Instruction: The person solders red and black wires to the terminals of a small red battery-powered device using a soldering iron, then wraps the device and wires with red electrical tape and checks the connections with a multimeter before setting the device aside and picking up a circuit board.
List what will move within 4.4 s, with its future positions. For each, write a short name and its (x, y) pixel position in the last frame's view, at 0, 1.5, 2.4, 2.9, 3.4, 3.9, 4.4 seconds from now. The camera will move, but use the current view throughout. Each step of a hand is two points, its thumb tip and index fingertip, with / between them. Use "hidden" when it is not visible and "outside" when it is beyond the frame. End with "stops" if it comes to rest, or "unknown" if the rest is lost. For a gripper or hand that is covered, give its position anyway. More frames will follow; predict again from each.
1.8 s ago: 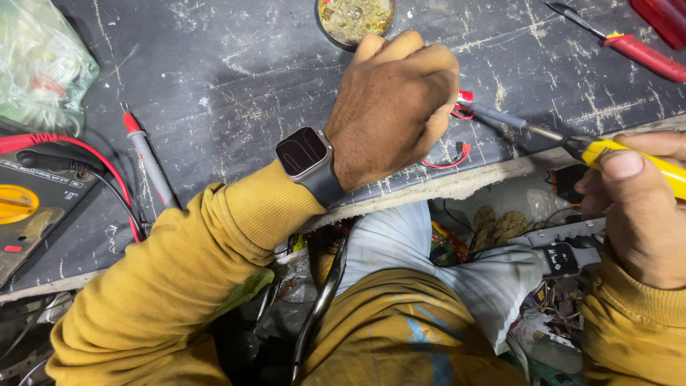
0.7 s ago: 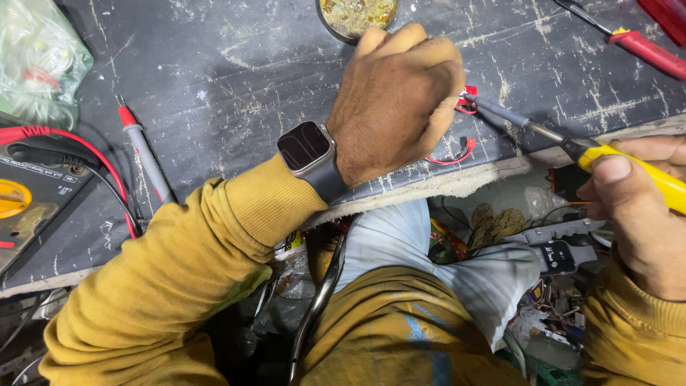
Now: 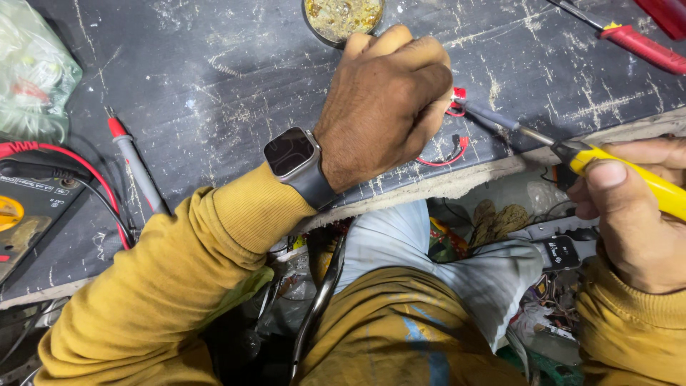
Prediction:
yellow soldering iron: (587, 161) (560, 186) (575, 176) (564, 186) (553, 193) (547, 197) (561, 191)
right hand: (612, 168)/(616, 169) (559, 196)/(574, 185) (589, 184)/(603, 177) (572, 196)/(582, 188) (556, 198)/(567, 190) (549, 206)/(564, 200) (576, 202)/(581, 194)

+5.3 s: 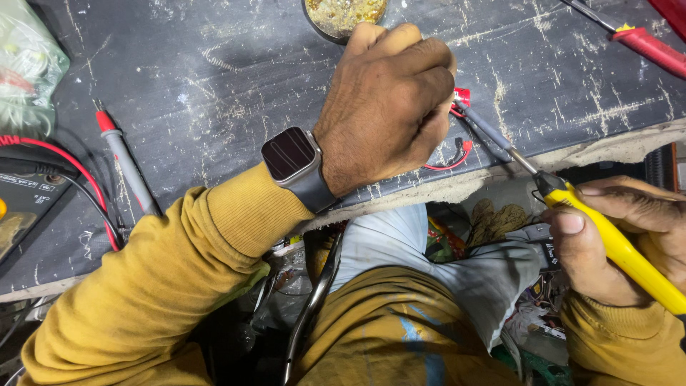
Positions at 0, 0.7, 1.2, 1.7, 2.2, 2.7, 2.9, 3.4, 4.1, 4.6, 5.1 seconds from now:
yellow soldering iron: (562, 198) (565, 198) (573, 205) (676, 212) outside hidden hidden hidden hidden hidden hidden
red battery with red and black wires: (460, 95) (459, 95) (460, 96) (470, 97) (474, 104) (465, 95) (465, 96) (461, 101) (453, 103) (462, 103) (462, 103)
left hand: (434, 111)/(444, 99) (435, 111)/(439, 100) (433, 111)/(437, 102) (442, 116)/(440, 105) (429, 122)/(435, 108) (439, 113)/(442, 100) (435, 113)/(435, 100) (439, 105)/(434, 98) (438, 106)/(433, 91) (463, 125)/(456, 89) (465, 150)/(451, 133)
right hand: (573, 210)/(581, 206) (577, 206)/(588, 203) (590, 223)/(597, 217) outside outside outside/(669, 154) (664, 156)/(657, 169) (490, 132)/(514, 118) (470, 122)/(479, 86) (467, 156)/(463, 140) (489, 141)/(490, 121)

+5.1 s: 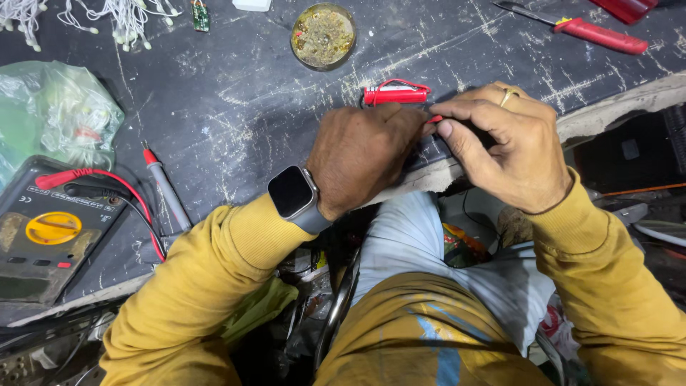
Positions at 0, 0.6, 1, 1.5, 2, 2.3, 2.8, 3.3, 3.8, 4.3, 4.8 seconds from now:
red battery with red and black wires: (396, 95) (396, 95) (396, 95) (396, 95) (405, 93) (426, 35) (373, 60) (343, 40) (355, 32) (334, 45) (318, 42)
left hand: (426, 137)/(413, 126) (411, 153)/(421, 125) (405, 150)/(416, 129) (404, 73)/(392, 71) (409, 105)/(402, 50) (433, 57)/(420, 27) (354, 3)/(395, 0) (346, 22)/(371, 6) (368, 55)/outside (341, 30)/(349, 18) (335, 31)/(344, 54)
right hand: (445, 126)/(441, 110) (439, 124)/(434, 111) (507, 76)/(503, 65) (479, 85)/(494, 59) (466, 90)/(483, 65) (433, 125)/(503, 63) (458, 86)/(460, 71) (489, 75)/(491, 69) (434, 79)/(424, 66) (423, 36)/outside outside

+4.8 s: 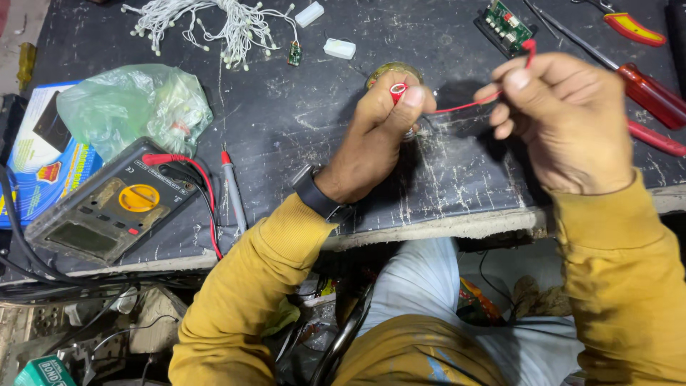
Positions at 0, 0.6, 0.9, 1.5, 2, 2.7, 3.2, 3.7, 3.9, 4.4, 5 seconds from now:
red battery with red and black wires: (401, 100) (408, 111) (401, 116) (408, 112) (392, 105) (403, 122) (401, 120) (403, 128) (387, 157) (407, 163) (437, 159)
left hand: (418, 93)/(418, 112) (426, 109)/(429, 111) (415, 90)/(418, 83) (439, 124)/(436, 74) (405, 110)/(415, 95) (415, 127)/(413, 109) (410, 119)/(411, 79) (410, 130)/(398, 70) (385, 157)/(392, 99) (407, 155)/(411, 98) (441, 164)/(441, 136)
right hand: (511, 71)/(499, 72) (559, 26)/(546, 38) (563, 41)/(560, 52) (572, 51)/(569, 66) (580, 63)/(570, 89) (540, 68)/(556, 69) (525, 75)/(540, 67) (424, 180)/(435, 136) (410, 176)/(422, 160) (409, 215)/(439, 161) (448, 189)/(457, 185)

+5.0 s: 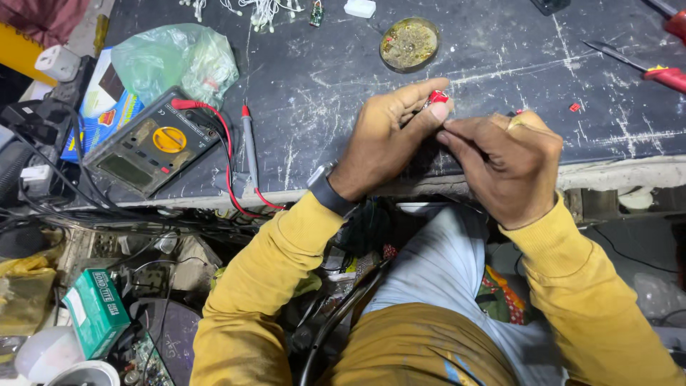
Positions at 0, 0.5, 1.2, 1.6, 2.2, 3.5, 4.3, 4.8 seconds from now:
red battery with red and black wires: (435, 102) (428, 112) (441, 118) (410, 116) (404, 119) (471, 91) (472, 120) (473, 130)
roll of red electrical tape: hidden hidden hidden hidden hidden (511, 33) (520, 80) (507, 107)
left hand: (442, 110)/(447, 83) (433, 121)/(446, 86) (442, 132)/(459, 101) (406, 122)/(417, 95) (409, 121)/(416, 94) (446, 104)/(483, 49) (468, 124)/(483, 87) (464, 145)/(484, 109)
right hand: (444, 133)/(452, 128) (443, 135)/(438, 119) (475, 126)/(462, 118) (423, 170)/(431, 149) (634, 165)/(644, 153) (544, 67)/(568, 23) (512, 96)/(516, 83) (531, 110)/(515, 100)

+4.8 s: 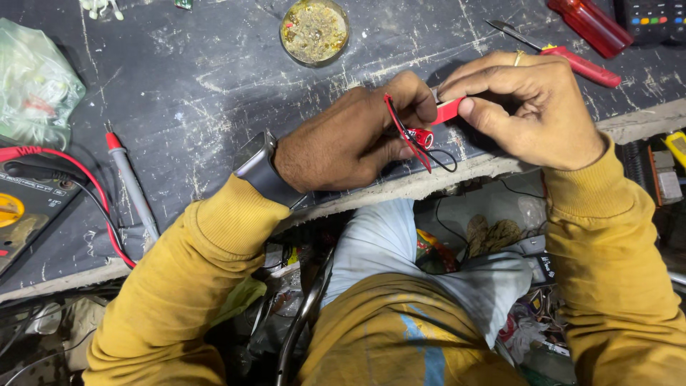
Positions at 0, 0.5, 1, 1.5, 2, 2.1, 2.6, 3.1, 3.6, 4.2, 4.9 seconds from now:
red battery with red and black wires: (418, 137) (421, 140) (433, 137) (423, 143) (422, 143) (424, 126) (442, 120) (454, 130) (452, 134) (442, 141) (451, 147)
roll of red electrical tape: (446, 108) (451, 108) (444, 84) (443, 75) (464, 68) (474, 59) (465, 92) (478, 94) (477, 99) (466, 102) (477, 100)
left hand: (411, 154)/(427, 115) (419, 155)/(427, 115) (417, 154)/(415, 128) (415, 157)/(410, 134) (408, 160)/(412, 136) (417, 138)/(420, 108) (411, 134)/(446, 99) (419, 146)/(462, 111) (414, 146)/(461, 109) (425, 166)/(441, 129) (430, 142)/(459, 120)
right hand: (466, 107)/(449, 99) (451, 106)/(449, 97) (475, 81)/(495, 39) (468, 78)/(452, 62) (470, 89)/(479, 72) (479, 80)/(491, 67) (489, 96)/(489, 79) (492, 109)/(500, 99) (494, 109)/(502, 109) (492, 119)/(493, 108) (502, 107)/(508, 95)

